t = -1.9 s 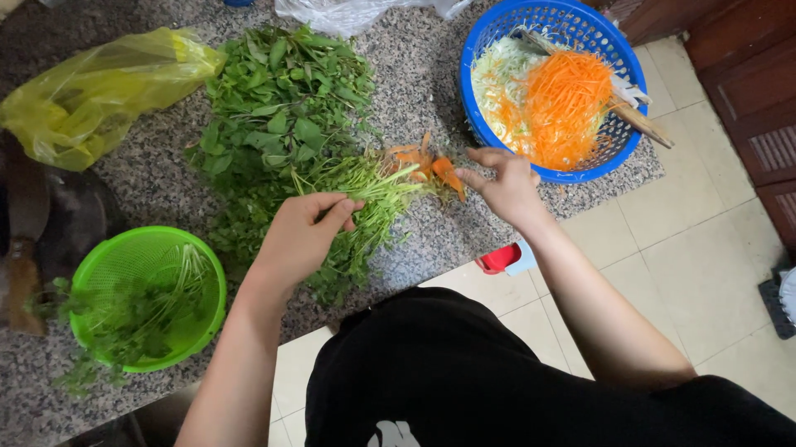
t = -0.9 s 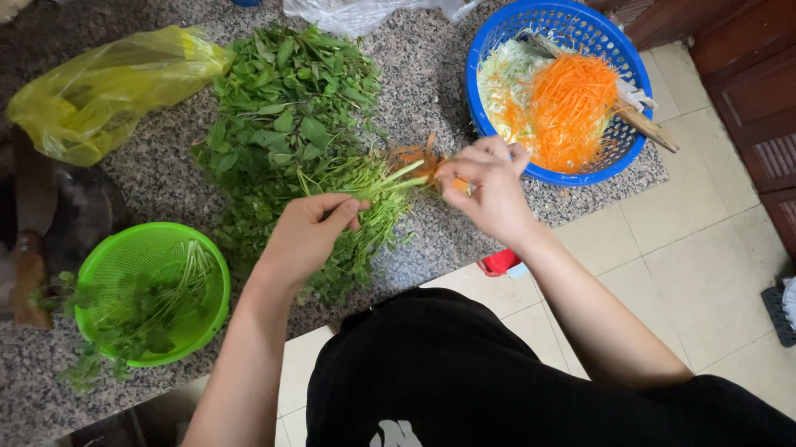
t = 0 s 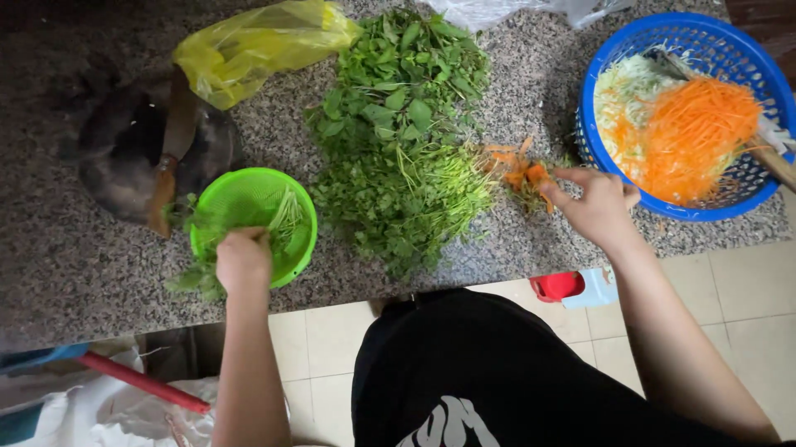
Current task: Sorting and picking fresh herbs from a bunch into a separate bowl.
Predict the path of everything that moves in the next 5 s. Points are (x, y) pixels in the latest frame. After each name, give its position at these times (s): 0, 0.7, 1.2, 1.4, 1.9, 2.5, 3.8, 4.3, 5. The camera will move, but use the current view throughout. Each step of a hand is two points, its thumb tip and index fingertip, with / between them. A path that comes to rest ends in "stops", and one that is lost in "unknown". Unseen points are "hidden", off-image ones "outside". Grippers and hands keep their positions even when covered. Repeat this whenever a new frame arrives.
cilantro sprig: hidden (400, 178) (407, 168) (401, 178) (373, 170) (450, 160) (455, 188) (453, 195) (446, 209)
left hand: (262, 241)/(263, 237) (390, 165)/(383, 177) (416, 162)/(409, 163) (409, 174)/(405, 168) (327, 145)/(332, 138) (415, 131)/(422, 127) (467, 188)/(467, 179) (466, 191)/(465, 182) (467, 198)/(470, 194)
right hand: (545, 188)/(554, 177) (536, 203)/(539, 190) (481, 194)/(477, 164) (441, 197)/(432, 160) (445, 217)/(426, 198) (468, 170)/(475, 159) (479, 175)/(477, 172) (478, 177)/(476, 174) (501, 195)/(508, 203)

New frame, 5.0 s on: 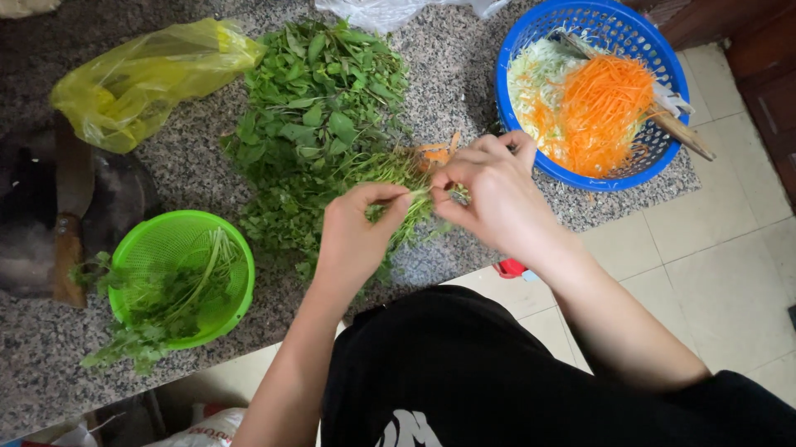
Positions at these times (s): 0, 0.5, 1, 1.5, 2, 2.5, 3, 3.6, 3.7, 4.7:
cilantro sprig: (383, 216) (369, 250) (375, 249) (377, 232) (306, 228) (188, 266) (187, 271) hidden hidden hidden
left hand: (403, 201)/(405, 197) (392, 192)/(399, 197) (402, 201)/(401, 201) (390, 215)/(394, 209) (312, 222)/(319, 221) (198, 240)/(198, 239) (229, 242)/(222, 241) (417, 205)/(409, 198) (420, 202)/(412, 192) (394, 212)/(395, 204)
right hand: (433, 194)/(441, 200) (492, 161)/(490, 154) (411, 195)/(408, 187) (422, 190)/(416, 188) (462, 175)/(462, 160) (473, 193)/(479, 183) (465, 206)/(469, 195) (465, 215)/(464, 205) (474, 227)/(471, 215) (446, 192)/(443, 179)

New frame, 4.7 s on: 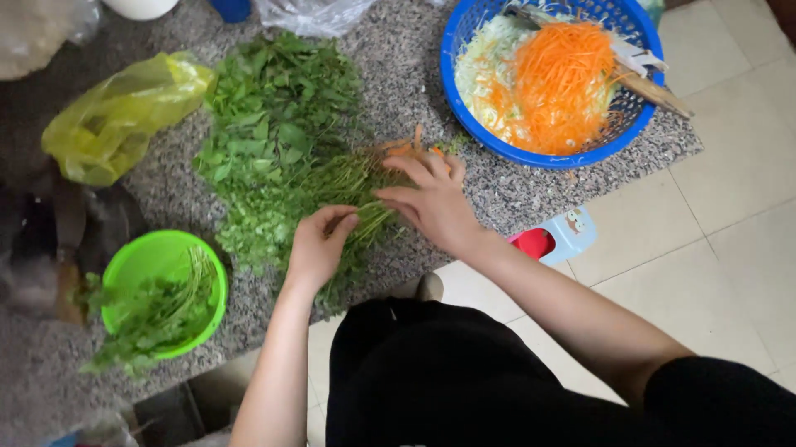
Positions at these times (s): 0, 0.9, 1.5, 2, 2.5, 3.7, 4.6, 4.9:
cilantro sprig: (354, 219) (351, 112) (334, 190) (338, 195) (335, 201) (189, 282) hidden hidden
left hand: (352, 222)/(355, 213) (318, 238)/(316, 204) (346, 190)/(364, 189) (343, 193)/(358, 192) (342, 199)/(354, 195) (223, 269)/(210, 266) (383, 273)/(393, 267) (410, 251)/(423, 220)
right hand: (383, 200)/(380, 187) (483, 78)/(474, 72) (414, 151)/(404, 141) (413, 172)/(407, 170) (430, 162)/(427, 162) (451, 186)/(451, 179) (411, 192)/(417, 186) (412, 194)/(411, 184)

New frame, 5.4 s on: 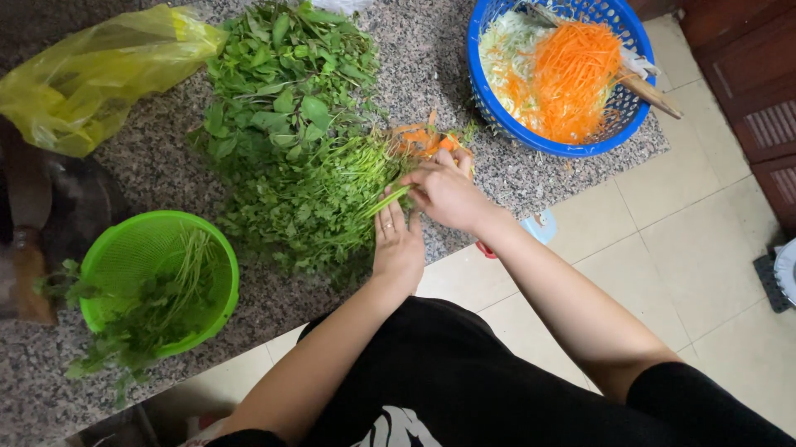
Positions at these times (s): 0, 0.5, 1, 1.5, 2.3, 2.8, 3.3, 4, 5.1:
large cilantro sprig: (363, 216) (355, 220) (347, 178) (337, 106) (336, 181) (335, 184) (336, 184) (194, 213) (163, 308)
left hand: (411, 238)/(415, 208) (407, 238)/(398, 213) (399, 238)/(392, 219) (421, 216)/(425, 212) (393, 175)/(389, 152) (396, 179)/(389, 165) (392, 173)/(389, 170) (254, 180)/(255, 185) (205, 256)/(179, 244)
right hand: (411, 197)/(408, 186) (407, 187)/(404, 181) (487, 115)/(478, 102) (484, 119)/(476, 137) (451, 167)/(442, 168) (445, 173)/(438, 169) (448, 166)/(437, 164) (471, 157)/(471, 125) (429, 188)/(429, 181)

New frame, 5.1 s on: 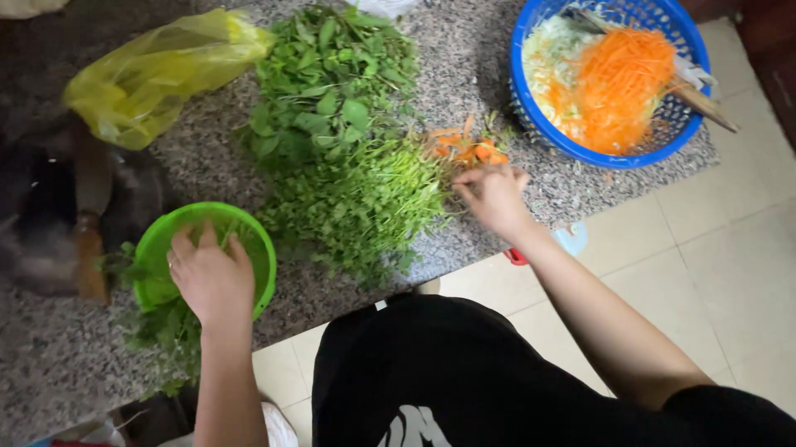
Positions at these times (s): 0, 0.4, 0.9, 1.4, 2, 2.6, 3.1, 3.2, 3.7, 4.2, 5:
cilantro sprig: hidden hidden (390, 222) (415, 172) (424, 153) (392, 182) (391, 194) (383, 199) (184, 275) (230, 289) hidden
left hand: (236, 240)/(213, 226) (383, 224)/(387, 211) (450, 237)/(457, 208) (427, 237)/(424, 205) (468, 188)/(480, 169) (440, 176)/(442, 164) (440, 180)/(439, 180) (428, 185)/(424, 192) (207, 237)/(197, 245) (258, 254)/(258, 255) (358, 219)/(360, 213)
right hand: (457, 191)/(457, 185) (442, 191)/(442, 184) (419, 196)/(426, 189) (497, 129)/(495, 128) (520, 132)/(513, 135) (479, 176)/(477, 169) (471, 172)/(462, 176) (472, 168)/(467, 173) (507, 173)/(529, 167) (498, 188)/(509, 174) (448, 182)/(442, 178)

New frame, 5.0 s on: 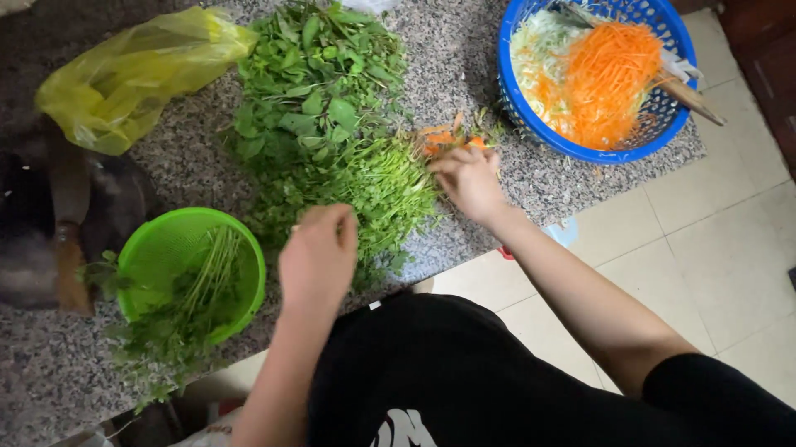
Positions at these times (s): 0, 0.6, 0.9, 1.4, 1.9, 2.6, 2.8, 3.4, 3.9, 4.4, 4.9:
cilantro sprig: hidden (384, 210) (385, 205) (452, 114) (451, 112) (420, 142) (419, 139) (438, 101) (441, 107) (417, 157) (415, 160)
left hand: (345, 220)/(347, 213) (444, 241)/(451, 212) (422, 210)/(423, 193) (417, 210)/(417, 190) (472, 222)/(486, 214) (429, 157)/(412, 149) (415, 158)/(409, 157) (496, 219)/(513, 207) (516, 211)/(523, 206) (455, 162)/(442, 151) (448, 162)/(437, 157)
right hand: (434, 179)/(429, 176) (415, 182)/(423, 176) (423, 171)/(429, 167) (566, 90)/(564, 86) (572, 113)/(562, 122) (518, 140)/(513, 152) (519, 141)/(514, 149) (543, 123)/(534, 133) (541, 129)/(532, 139) (495, 159)/(491, 158) (487, 167)/(485, 165)

